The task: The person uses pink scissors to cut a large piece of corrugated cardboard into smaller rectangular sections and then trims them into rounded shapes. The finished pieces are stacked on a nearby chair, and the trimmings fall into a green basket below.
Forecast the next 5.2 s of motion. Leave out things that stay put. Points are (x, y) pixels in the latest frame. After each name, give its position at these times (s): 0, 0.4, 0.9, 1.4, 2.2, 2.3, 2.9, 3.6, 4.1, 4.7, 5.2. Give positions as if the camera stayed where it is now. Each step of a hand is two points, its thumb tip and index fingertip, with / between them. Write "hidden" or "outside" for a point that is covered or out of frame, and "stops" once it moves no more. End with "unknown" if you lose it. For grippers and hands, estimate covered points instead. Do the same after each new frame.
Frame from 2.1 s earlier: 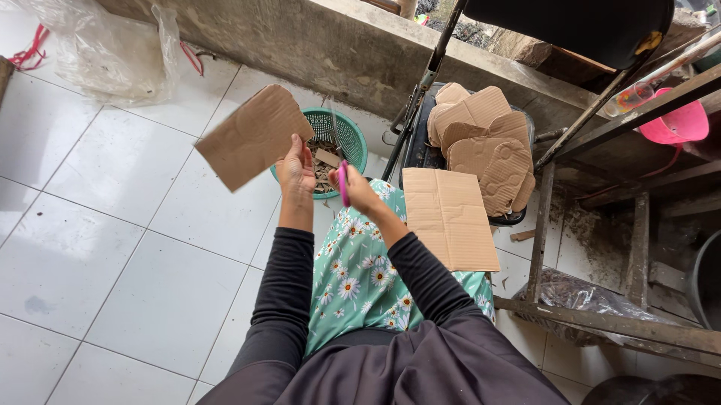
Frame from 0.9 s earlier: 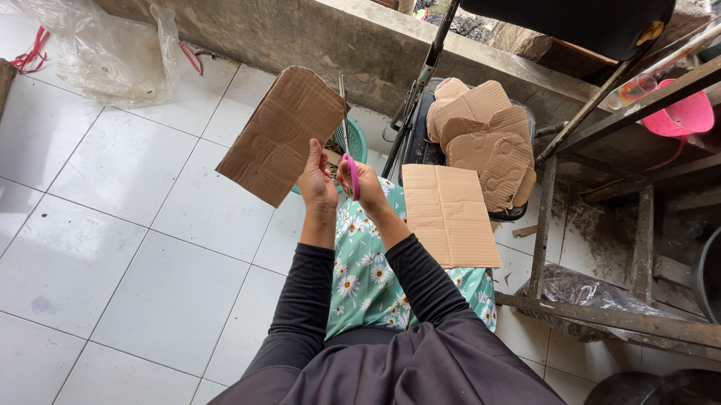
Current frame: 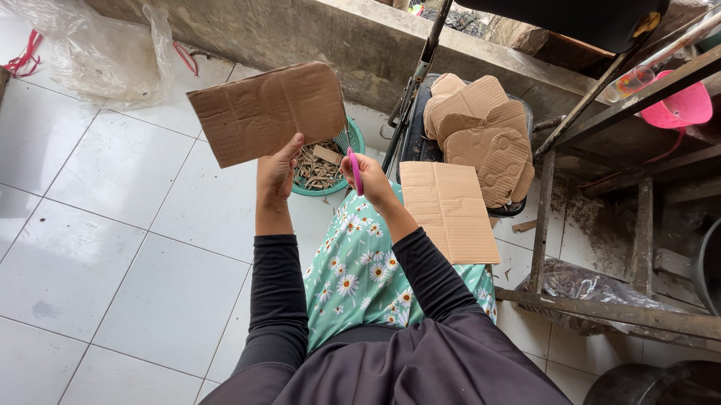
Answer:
pink scissors: (351, 152) (351, 142) (348, 129) (356, 136) (359, 147) (358, 145) (350, 144) (362, 147) (366, 146) (355, 146) (355, 157)
small rounded cardboard piece: (268, 113) (275, 118) (273, 124) (282, 121) (302, 126) (301, 119) (282, 127) (293, 138) (278, 136) (268, 123) (254, 109)
left hand: (299, 136)/(297, 135) (300, 141)/(300, 144) (300, 150)/(292, 142) (269, 141)/(271, 135) (257, 122)/(262, 121) (253, 114)/(259, 114) (243, 104)/(247, 106) (268, 110)/(268, 112) (270, 103)/(264, 105) (278, 88)/(270, 93) (261, 74)/(252, 84)
right hand: (343, 158)/(342, 171) (346, 145)/(342, 166) (344, 133)/(343, 156) (345, 151)/(348, 153) (350, 156)/(351, 164) (351, 156)/(350, 167) (344, 159)/(346, 169) (353, 159)/(355, 168) (357, 163)/(363, 168) (348, 161)/(358, 170) (347, 155)/(345, 168)

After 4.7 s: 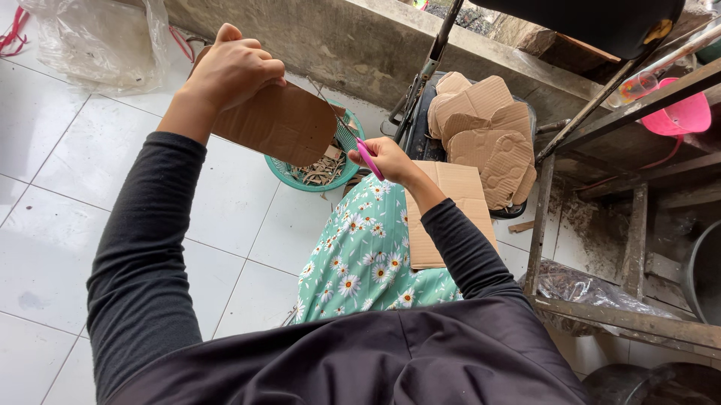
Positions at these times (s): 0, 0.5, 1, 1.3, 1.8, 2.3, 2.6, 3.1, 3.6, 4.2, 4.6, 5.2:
pink scissors: (356, 139) (356, 151) (455, 207) (484, 235) (493, 246) (526, 267) (532, 256) (419, 273) (441, 278) (436, 276) (439, 278) (440, 283)
small rounded cardboard piece: (268, 114) (254, 99) (435, 119) (472, 120) (472, 120) hidden hidden hidden hidden hidden hidden hidden
creased cardboard sheet: (449, 214) (449, 214) (449, 214) (449, 214) (433, 197) (493, 181) (490, 164) (426, 111) (471, 138) (465, 142) (476, 154) (468, 153)
left hand: (278, 77)/(270, 82) (261, 62)/(251, 72) (411, 128)/(405, 125) (444, 136)/(419, 118) (394, 175)/(388, 167) (414, 237)/(427, 224) (401, 207)/(407, 201) (393, 198)/(394, 185) (408, 223)/(413, 210) (404, 229)/(408, 213) (407, 232)/(412, 216) (410, 236)/(414, 224)
right hand: (349, 155)/(359, 164) (348, 149)/(345, 162) (441, 212)/(435, 217) (468, 239)/(463, 241) (465, 252)/(469, 248) (490, 259)/(499, 252) (496, 259)/(494, 246) (408, 295)/(399, 279) (460, 319)/(408, 295) (420, 299)/(415, 284) (415, 307)/(425, 287) (429, 305)/(421, 294)

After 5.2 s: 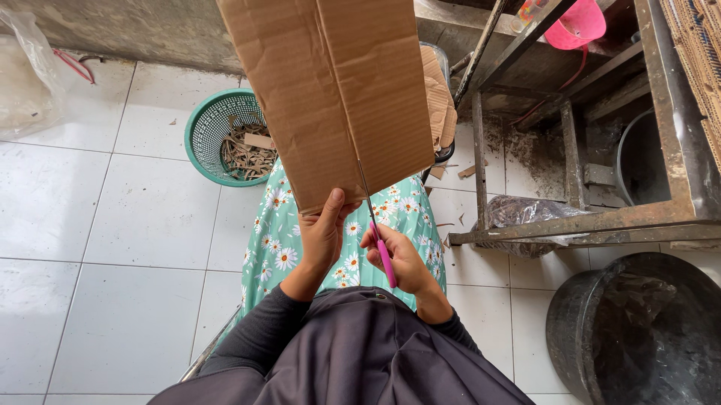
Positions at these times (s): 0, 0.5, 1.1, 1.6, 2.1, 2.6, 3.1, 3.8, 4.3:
pink scissors: (375, 231) (375, 229) (377, 214) (384, 209) (378, 203) (388, 201) (393, 194) (362, 227) (358, 237)
creased cardboard sheet: (337, 90) (337, 78) (350, 79) (380, 86) (366, 85) (420, 102) (419, 96) (313, 76) (335, 109)
left hand: (335, 194)/(337, 182) (340, 194)/(343, 183) (344, 196)/(347, 185) (357, 203)/(367, 202) (349, 196)/(358, 191) (355, 207)/(365, 202) (362, 207)/(370, 203) (264, 119)/(267, 117) (265, 130)/(270, 132)
right hand: (367, 253)/(363, 247) (368, 245)/(362, 248) (367, 236)/(366, 240) (375, 225)/(360, 225) (367, 213)/(364, 219) (375, 210)/(381, 211) (379, 210)/(378, 219) (359, 246)/(351, 241) (376, 268)/(346, 265)

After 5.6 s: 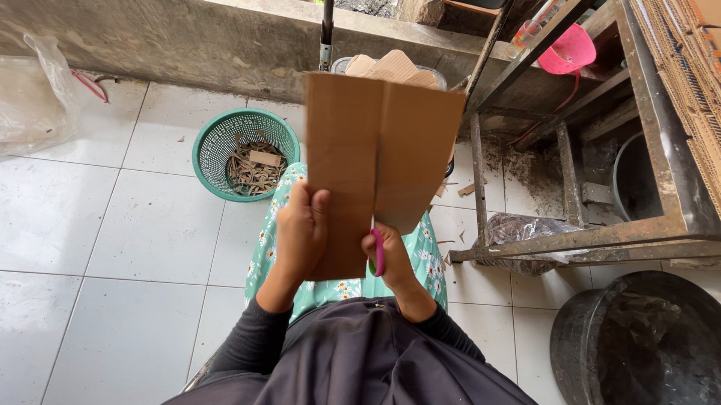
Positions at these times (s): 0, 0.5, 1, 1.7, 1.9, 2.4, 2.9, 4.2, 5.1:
pink scissors: (375, 228) (379, 216) (392, 206) (393, 188) (386, 185) (372, 188) (368, 234) (389, 205) (347, 202)
creased cardboard sheet: (375, 163) (385, 168) (394, 176) (407, 163) (397, 154) (363, 166) (363, 166) (338, 135) (291, 171)
long narrow cardboard strip: hidden hidden hidden (355, 205) (346, 202) (235, 167) (480, 145) hidden hidden
left hand: (323, 192)/(318, 191) (328, 197)/(324, 195) (338, 203)/(332, 200) (348, 201)/(334, 206) (337, 197)/(324, 202) (223, 170)/(234, 172) (464, 158)/(459, 138) (298, 146)/(301, 148) (325, 229)/(325, 245)
right hand: (364, 233)/(358, 240) (371, 222)/(354, 220) (384, 209)/(378, 221) (394, 188)/(370, 186) (387, 185)/(376, 203) (378, 190)/(360, 213) (361, 225)/(353, 229) (378, 209)/(372, 206) (338, 216)/(341, 222)

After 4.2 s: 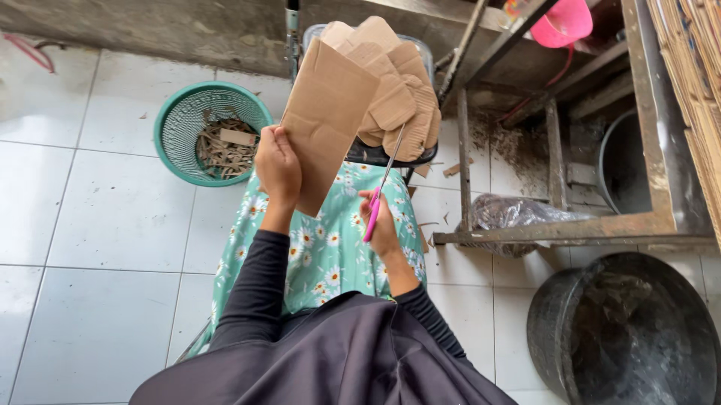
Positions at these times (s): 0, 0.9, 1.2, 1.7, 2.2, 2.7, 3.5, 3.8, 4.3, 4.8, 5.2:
pink scissors: (376, 197) (332, 194) (329, 207) (295, 196) (263, 178) (247, 162) (245, 144) (240, 182) (239, 181) (240, 163) (245, 161)
creased cardboard sheet: (323, 124) (273, 161) (242, 151) (182, 149) (174, 152) (168, 152) (109, 177) (135, 173) (151, 172) (157, 160) (155, 155)
left hand: (280, 134)/(284, 137) (309, 222)/(310, 238) (278, 184)/(284, 175) (254, 158)/(250, 154) (232, 156)/(232, 156) (228, 158)/(229, 160) (181, 159)/(185, 158) (192, 158)/(188, 155) (204, 157)/(211, 157) (202, 159)/(216, 154) (206, 156)/(218, 152)
right hand: (365, 201)/(359, 197) (322, 209)/(326, 214) (316, 218)/(322, 221) (290, 207)/(291, 217) (251, 180)/(258, 200) (239, 158)/(242, 186) (236, 149)/(243, 165) (227, 199)/(237, 195) (229, 197)/(239, 198) (238, 172)/(239, 189) (238, 169)/(243, 187)

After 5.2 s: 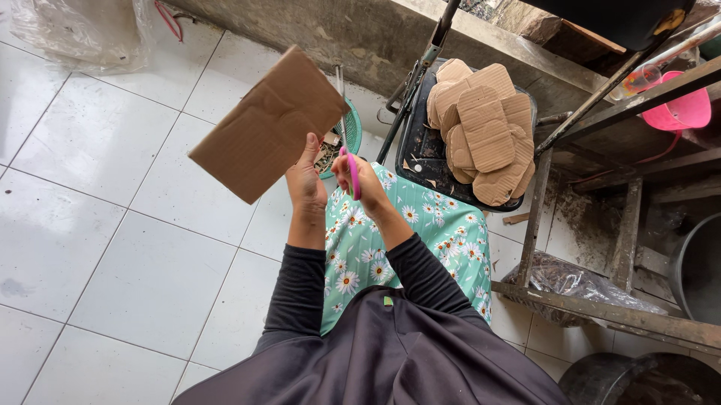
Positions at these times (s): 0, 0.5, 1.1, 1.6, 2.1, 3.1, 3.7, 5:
pink scissors: (347, 152) (344, 137) (353, 127) (347, 155) (345, 157) (353, 148) (353, 141) (356, 160)
creased cardboard sheet: (268, 125) (261, 102) (262, 109) (270, 97) (272, 115) (272, 95) (281, 75) (310, 153)
left hand: (310, 138)/(317, 136) (298, 122)/(297, 118) (291, 134)/(295, 135) (285, 134)/(277, 119) (324, 143)/(297, 127) (323, 136)/(297, 116) (312, 135)/(289, 101) (271, 121)/(281, 134)
right hand: (342, 158)/(335, 176) (339, 142)/(336, 164) (346, 132)/(336, 150) (340, 160)/(338, 175) (338, 160)/(333, 172) (348, 154)/(345, 172) (348, 143)/(342, 165) (346, 174)/(346, 180)

